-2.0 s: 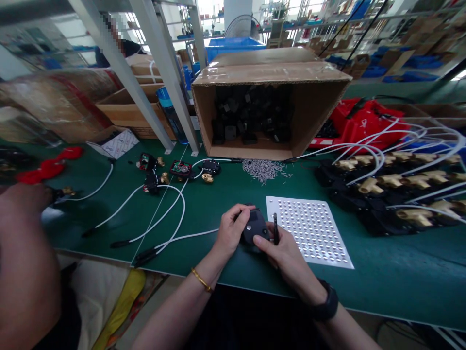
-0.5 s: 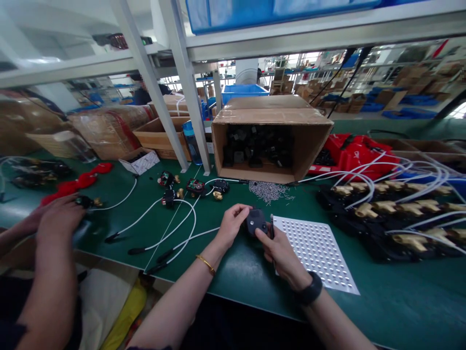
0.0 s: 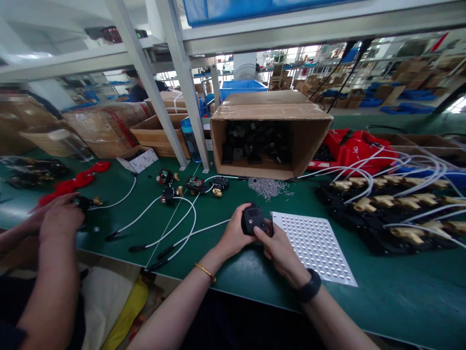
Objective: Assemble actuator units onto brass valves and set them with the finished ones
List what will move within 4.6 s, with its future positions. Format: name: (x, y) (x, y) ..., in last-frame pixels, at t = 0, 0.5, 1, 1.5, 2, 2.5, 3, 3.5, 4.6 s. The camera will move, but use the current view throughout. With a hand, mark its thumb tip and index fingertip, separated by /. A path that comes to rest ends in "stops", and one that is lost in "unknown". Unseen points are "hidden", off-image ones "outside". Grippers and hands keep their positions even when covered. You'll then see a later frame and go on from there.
black actuator with brass valve and white cable: (251, 225) (250, 224) (258, 229) stops
black actuator cover: (253, 220) (256, 222) (266, 228) (301, 234) (304, 230) stops
metal tweezers: (272, 229) (272, 229) (272, 228) (283, 234) (297, 242) (296, 248) (299, 250) (300, 253) (292, 236)
left hand: (261, 240)/(251, 206) (263, 239)/(250, 210) (268, 245)/(260, 216) (268, 244)/(257, 215) (267, 241)/(256, 215) (267, 241)/(256, 216) (268, 241)/(257, 216) stops
right hand: (255, 226)/(255, 220) (259, 237)/(255, 205) (266, 238)/(265, 216) (298, 238)/(306, 222) (291, 235)/(283, 234) (276, 239)/(278, 236) (277, 240)/(279, 237) (276, 241)/(277, 238) (276, 234)/(276, 233)

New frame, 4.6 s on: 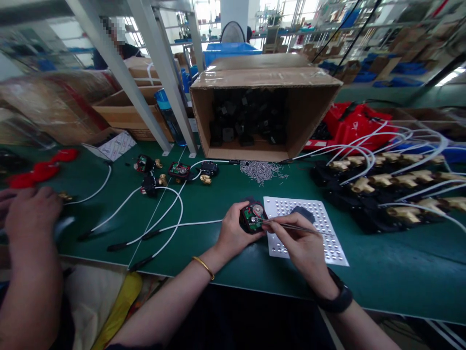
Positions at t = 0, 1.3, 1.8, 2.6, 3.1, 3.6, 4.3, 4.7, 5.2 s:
black actuator with brass valve and white cable: (253, 218) (253, 216) (261, 223) (267, 228) (270, 228) (251, 224) (247, 228) (247, 218) (244, 224)
black actuator cover: (302, 217) (302, 217) (300, 219) (281, 225) (283, 223) (268, 222) (249, 221) (246, 228) (245, 235)
metal tweezers: (291, 227) (364, 219) hidden hidden hidden hidden (273, 225) (283, 223) (295, 220)
left hand: (265, 232)/(248, 204) (263, 232)/(249, 203) (271, 240)/(259, 208) (278, 246)/(266, 213) (279, 244)/(268, 213) (266, 237)/(252, 206) (244, 208)/(250, 205) (222, 201)/(216, 179) (220, 213)/(225, 203)
right hand: (272, 225)/(272, 223) (340, 207)/(327, 212) (303, 214)/(292, 207) (283, 223)/(273, 208) (288, 219)/(276, 208) unknown

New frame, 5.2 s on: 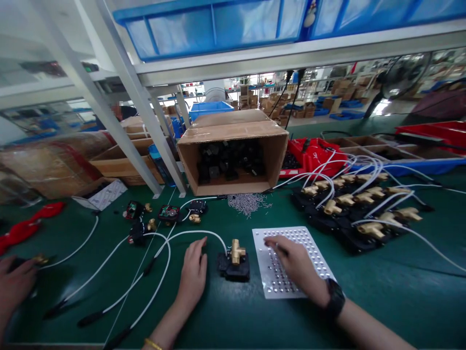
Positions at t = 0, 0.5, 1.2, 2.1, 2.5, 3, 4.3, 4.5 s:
metal tweezers: (280, 251) (269, 207) (258, 238) (251, 252) (256, 252) (277, 199) (253, 281) (256, 271)
left hand: (208, 255)/(213, 243) (249, 219)/(246, 218) (223, 244)/(224, 245) (217, 235)/(224, 226) (237, 211)/(238, 210) (223, 216)/(226, 214) (226, 282)/(230, 281) (228, 280)/(229, 286)
right hand: (271, 244)/(261, 239) (267, 213)/(266, 214) (249, 249)/(246, 250) (252, 252)/(242, 253) (252, 254)/(244, 260) (276, 204)/(273, 202) (257, 280)/(248, 279) (263, 287)/(247, 277)

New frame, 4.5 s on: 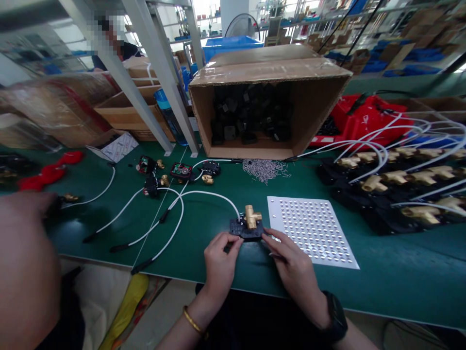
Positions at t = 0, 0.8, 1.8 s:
black actuator with brass valve and white cable: (248, 227) (307, 226) outside
black actuator cover: (250, 238) (305, 235) outside
left hand: (241, 240)/(241, 245) (379, 175)/(371, 168) outside
right hand: (276, 251)/(261, 240) (300, 239)/(307, 216) outside

